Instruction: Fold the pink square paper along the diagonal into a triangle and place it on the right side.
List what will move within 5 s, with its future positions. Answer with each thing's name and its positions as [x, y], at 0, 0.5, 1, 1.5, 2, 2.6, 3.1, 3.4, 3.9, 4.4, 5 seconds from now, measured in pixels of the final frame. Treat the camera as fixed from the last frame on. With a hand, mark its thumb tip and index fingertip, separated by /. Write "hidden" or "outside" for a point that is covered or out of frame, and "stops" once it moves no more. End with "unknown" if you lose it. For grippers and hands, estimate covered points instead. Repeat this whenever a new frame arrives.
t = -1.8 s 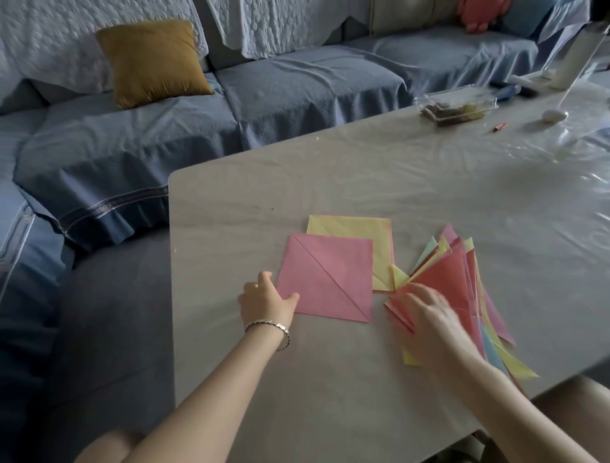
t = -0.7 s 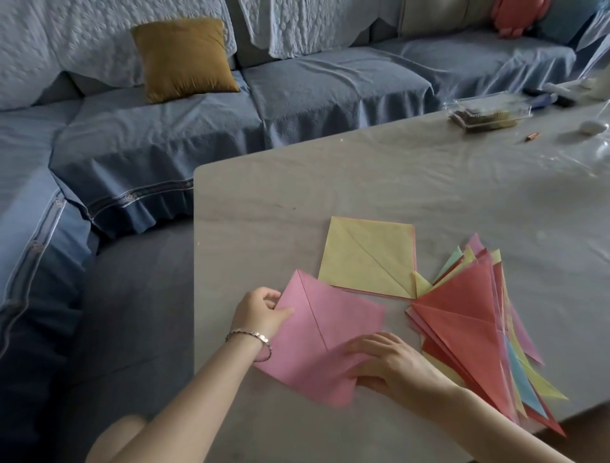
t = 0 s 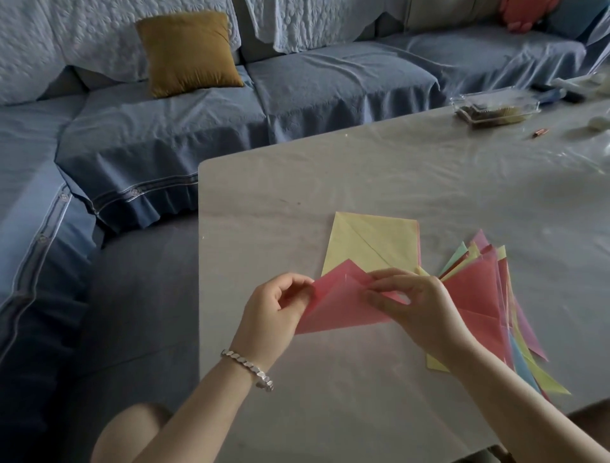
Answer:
pink square paper: [341, 304] [357, 302] [357, 314] [360, 314] [361, 325] [360, 341] [371, 322] [340, 310] [343, 325] stops
left hand: [312, 285]/[322, 288] [338, 283]/[342, 263] [341, 282]/[343, 266] [343, 282]/[345, 261] [342, 288]/[349, 276] [342, 296]/[355, 287] [327, 308]/[331, 317] [304, 322]/[312, 328] [306, 319]/[306, 330] [308, 320]/[307, 330] [303, 323]/[307, 328]
right hand: [359, 295]/[358, 292] [369, 286]/[373, 289] [369, 289]/[373, 285] [377, 289]/[376, 273] [373, 295]/[371, 286] [371, 299]/[367, 299] [348, 317]/[336, 292] [342, 357]/[329, 348] [343, 283]/[336, 265] [349, 300]/[340, 256] [384, 394]/[361, 306]

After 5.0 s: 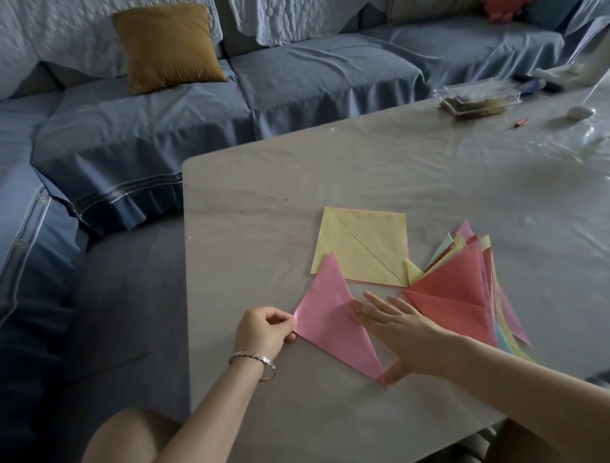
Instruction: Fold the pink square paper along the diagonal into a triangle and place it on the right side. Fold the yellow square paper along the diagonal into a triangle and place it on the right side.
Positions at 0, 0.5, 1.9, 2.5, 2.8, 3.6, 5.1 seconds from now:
pink square paper: [334, 317] [376, 297] [468, 299] stops
yellow square paper: [362, 244] [362, 244] [353, 254] [320, 276] [315, 276] [330, 309] [376, 304]
left hand: [294, 320]/[297, 325] [323, 301]/[328, 300] [308, 273]/[295, 277] [265, 287]/[264, 293] [264, 285]/[265, 292] [301, 278]/[298, 277] [351, 278]/[358, 254]
right hand: [375, 386]/[351, 301] [383, 305]/[382, 282] [364, 333]/[360, 303] [331, 339]/[326, 308] [336, 353]/[329, 307] [357, 351]/[352, 356] [377, 268]/[386, 264]

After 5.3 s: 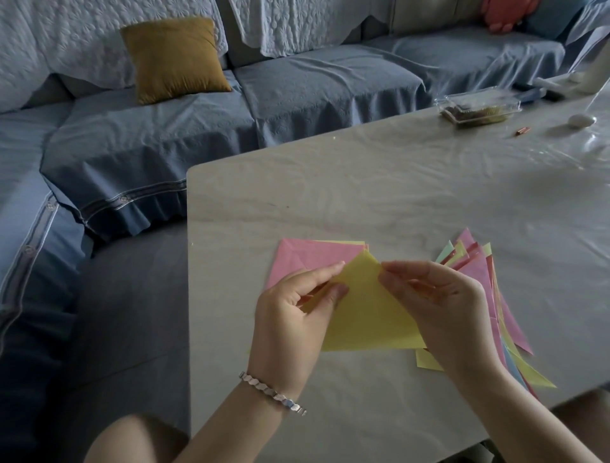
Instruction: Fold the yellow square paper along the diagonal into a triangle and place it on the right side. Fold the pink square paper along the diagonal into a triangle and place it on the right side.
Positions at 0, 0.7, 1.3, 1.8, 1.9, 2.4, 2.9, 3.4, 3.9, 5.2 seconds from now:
yellow square paper: hidden hidden [359, 330] [336, 311] [334, 311] [336, 311] [341, 314] [369, 297] [463, 316] [458, 315]
pink square paper: [311, 262] [311, 262] [311, 262] [311, 262] [311, 262] [311, 262] [311, 262] [311, 262] [311, 262] [324, 283]
left hand: [346, 286]/[356, 269] [347, 317]/[354, 308] [313, 314]/[322, 317] [299, 322]/[305, 317] [299, 320]/[303, 315] [299, 320]/[302, 316] [297, 321]/[300, 315] [314, 303]/[321, 295] [291, 300]/[264, 276] [275, 287]/[278, 302]
right hand: [374, 276]/[382, 271] [347, 326]/[337, 321] [328, 313]/[322, 302] [354, 330]/[357, 331] [352, 326]/[356, 314] [341, 286]/[339, 257] [366, 387]/[353, 301] [349, 330]/[364, 276] [437, 318]/[441, 291] [333, 333]/[329, 304]

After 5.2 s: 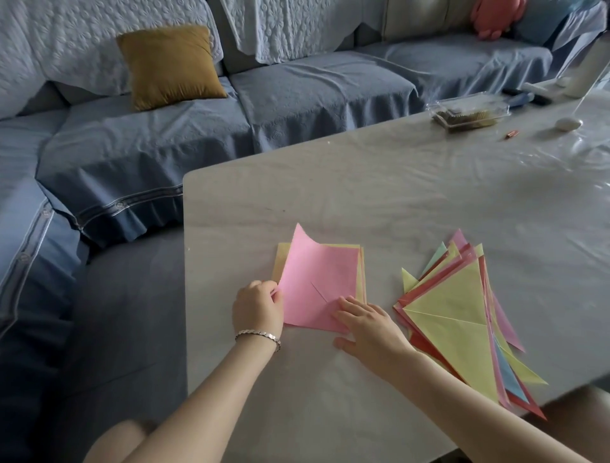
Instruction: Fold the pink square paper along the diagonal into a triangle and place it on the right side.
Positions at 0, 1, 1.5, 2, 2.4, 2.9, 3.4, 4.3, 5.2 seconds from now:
pink square paper: [318, 283] [303, 312] [317, 315] [327, 318] [328, 322] [326, 321] [343, 357] [329, 308] [332, 312]
left hand: [272, 290]/[275, 304] [281, 292]/[284, 296] [298, 292]/[305, 290] [316, 294]/[320, 278] [316, 293]/[316, 266] [319, 293]/[321, 270] [331, 323]/[338, 315] [295, 310]/[299, 313] [293, 313]/[298, 315]
right hand: [329, 335]/[326, 306] [337, 332]/[331, 328] [342, 304]/[340, 301] [344, 294]/[346, 297] [348, 291]/[348, 284] [350, 291]/[349, 284] [345, 321]/[333, 321] [340, 295]/[331, 283] [353, 365]/[345, 287]

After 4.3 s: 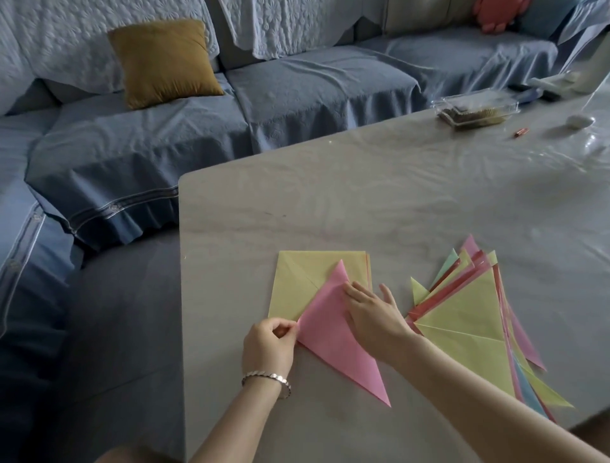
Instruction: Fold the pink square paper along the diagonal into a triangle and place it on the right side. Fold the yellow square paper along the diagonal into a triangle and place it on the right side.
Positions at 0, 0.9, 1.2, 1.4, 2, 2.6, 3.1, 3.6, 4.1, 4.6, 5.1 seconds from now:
pink square paper: [338, 332] [347, 346] [346, 350] [356, 353] [469, 334] [475, 343] stops
yellow square paper: [307, 279] [307, 279] [307, 279] [307, 279] [307, 279] [329, 311] [327, 316] [315, 362] [322, 381] [326, 450] hidden
left hand: [299, 325]/[304, 329] [297, 328]/[302, 331] [296, 328]/[302, 331] [299, 324]/[301, 326] [291, 316]/[273, 297] [288, 310]/[269, 295] [272, 308]/[266, 325] [270, 341]/[267, 348] [283, 310]/[286, 312] [293, 329]/[300, 331] [331, 311]/[334, 294]
right hand: [346, 307]/[336, 294] [363, 388]/[351, 299] [371, 428]/[356, 321] [347, 377]/[344, 300] [443, 326]/[450, 290] [348, 348]/[345, 323] [356, 371]/[350, 343] [355, 380]/[345, 366] [354, 381]/[349, 381] [355, 306]/[357, 308] [363, 307]/[367, 323]

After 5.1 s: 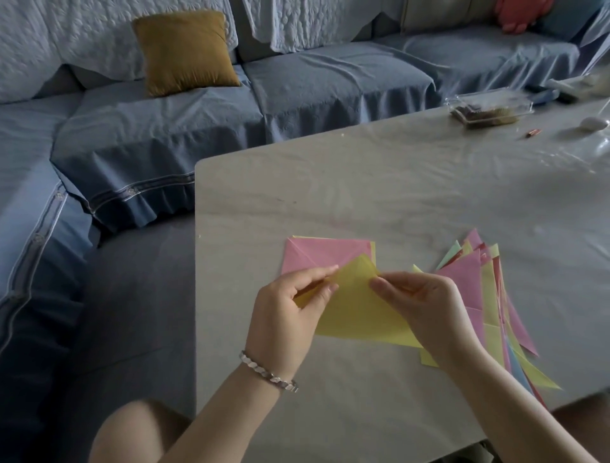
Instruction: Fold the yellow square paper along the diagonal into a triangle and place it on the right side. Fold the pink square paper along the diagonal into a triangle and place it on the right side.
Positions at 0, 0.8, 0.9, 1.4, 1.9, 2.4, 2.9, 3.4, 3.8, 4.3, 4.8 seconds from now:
yellow square paper: [357, 305] [366, 305] [365, 305] [362, 346] [362, 324] [345, 314] [342, 319] [343, 315] [344, 316] [445, 287] [459, 306]
left hand: [336, 282]/[340, 265] [338, 280]/[343, 263] [339, 280]/[343, 264] [343, 304]/[352, 282] [314, 302]/[320, 309] [304, 310]/[309, 315] [305, 312]/[308, 316] [305, 311]/[308, 315] [301, 310]/[307, 315] [317, 287]/[319, 287] [291, 292]/[273, 276]
right hand: [365, 280]/[369, 291] [375, 276]/[378, 269] [374, 277]/[379, 269] [361, 307]/[357, 301] [354, 299]/[347, 294] [364, 337]/[358, 325] [348, 260]/[340, 246] [360, 335]/[353, 279] [369, 389]/[360, 323] [441, 297]/[440, 282] [345, 319]/[343, 289]

